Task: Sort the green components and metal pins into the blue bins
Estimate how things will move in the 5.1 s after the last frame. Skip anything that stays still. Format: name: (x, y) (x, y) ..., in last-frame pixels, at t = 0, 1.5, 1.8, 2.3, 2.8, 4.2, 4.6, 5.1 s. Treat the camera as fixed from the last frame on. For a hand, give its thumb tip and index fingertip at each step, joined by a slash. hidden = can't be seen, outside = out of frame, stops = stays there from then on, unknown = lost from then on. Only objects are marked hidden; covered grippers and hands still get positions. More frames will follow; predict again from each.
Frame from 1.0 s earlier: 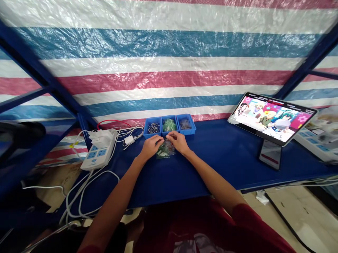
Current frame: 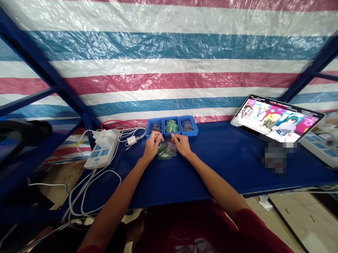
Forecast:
left hand: (162, 135)/(162, 135) (164, 138)/(167, 136) (162, 137)/(166, 135) (165, 138)/(167, 137) (158, 129)/(156, 132) (164, 148)/(158, 146) (164, 148)/(160, 147) (166, 138)/(165, 139)
right hand: (172, 134)/(172, 143) (172, 134)/(172, 143) (171, 135)/(169, 139) (169, 138)/(169, 141) (171, 137)/(170, 140) (171, 141)/(173, 142) (170, 141)/(170, 143) (170, 136)/(170, 138)

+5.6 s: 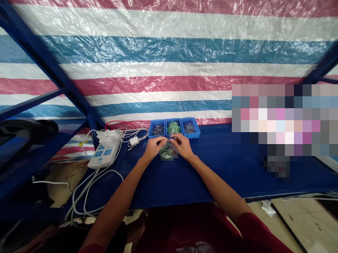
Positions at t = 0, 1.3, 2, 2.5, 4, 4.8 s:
right hand: (171, 139)/(170, 138) (174, 138)/(171, 140) (172, 140)/(170, 141) (179, 134)/(178, 132) (170, 140)/(169, 142) (173, 137)/(172, 143)

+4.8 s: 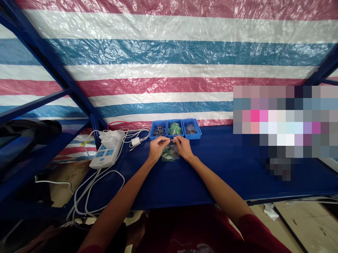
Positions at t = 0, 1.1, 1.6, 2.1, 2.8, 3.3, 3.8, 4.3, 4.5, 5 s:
left hand: (170, 141)/(169, 141) (167, 139)/(166, 139) (169, 139)/(168, 140) (168, 138)/(168, 139) (167, 139)/(170, 138) (166, 138)/(169, 139) (163, 137)/(164, 137) (167, 147)/(167, 145) (168, 147)/(167, 144) (166, 140)/(168, 138)

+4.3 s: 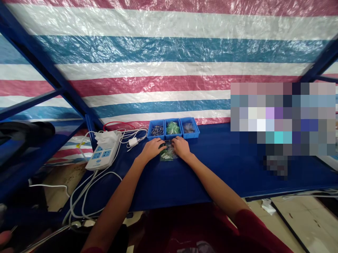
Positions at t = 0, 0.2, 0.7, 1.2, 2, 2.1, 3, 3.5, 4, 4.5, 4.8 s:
left hand: (166, 147)/(165, 144) (166, 146)/(165, 144) (164, 140)/(166, 137) (167, 141)/(167, 139) (163, 138)/(161, 148) (164, 138)/(163, 146) (166, 140)/(166, 137) (168, 140)/(167, 139) (164, 138)/(165, 139) (158, 130)/(157, 127) (159, 157)/(156, 153)
right hand: (173, 143)/(172, 143) (174, 143)/(173, 143) (170, 141)/(170, 142) (170, 138)/(172, 141) stops

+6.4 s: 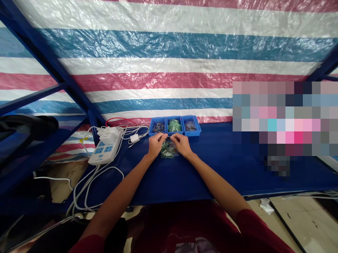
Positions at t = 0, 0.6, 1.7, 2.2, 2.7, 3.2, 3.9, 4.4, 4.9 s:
small clear bag of green components: hidden hidden hidden (168, 148) (169, 144) (170, 135) (171, 138) (169, 129) (174, 127)
left hand: (167, 134)/(167, 139) (170, 137)/(171, 137) (159, 131)/(163, 129) (166, 139)/(164, 139) (164, 137)/(166, 137) (170, 136)/(165, 132) (168, 135)/(167, 137) (164, 128)/(163, 128) (174, 122)/(174, 124)
right hand: (171, 137)/(171, 141) (176, 132)/(174, 139) (173, 134)/(171, 141) (171, 143)/(170, 142) (173, 137)/(171, 138) (172, 137)/(174, 142) (174, 137)/(173, 137) (181, 131)/(179, 128) (179, 133)/(177, 130)

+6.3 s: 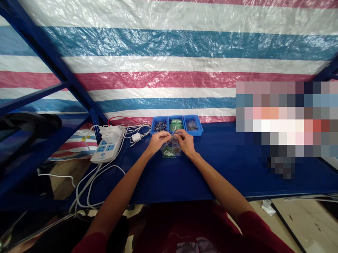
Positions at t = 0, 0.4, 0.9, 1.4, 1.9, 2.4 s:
left hand: (172, 137)/(171, 137) (170, 135)/(168, 133) (172, 137)/(171, 134) (170, 136)/(167, 130) (172, 137)/(170, 135) (162, 128)/(165, 133)

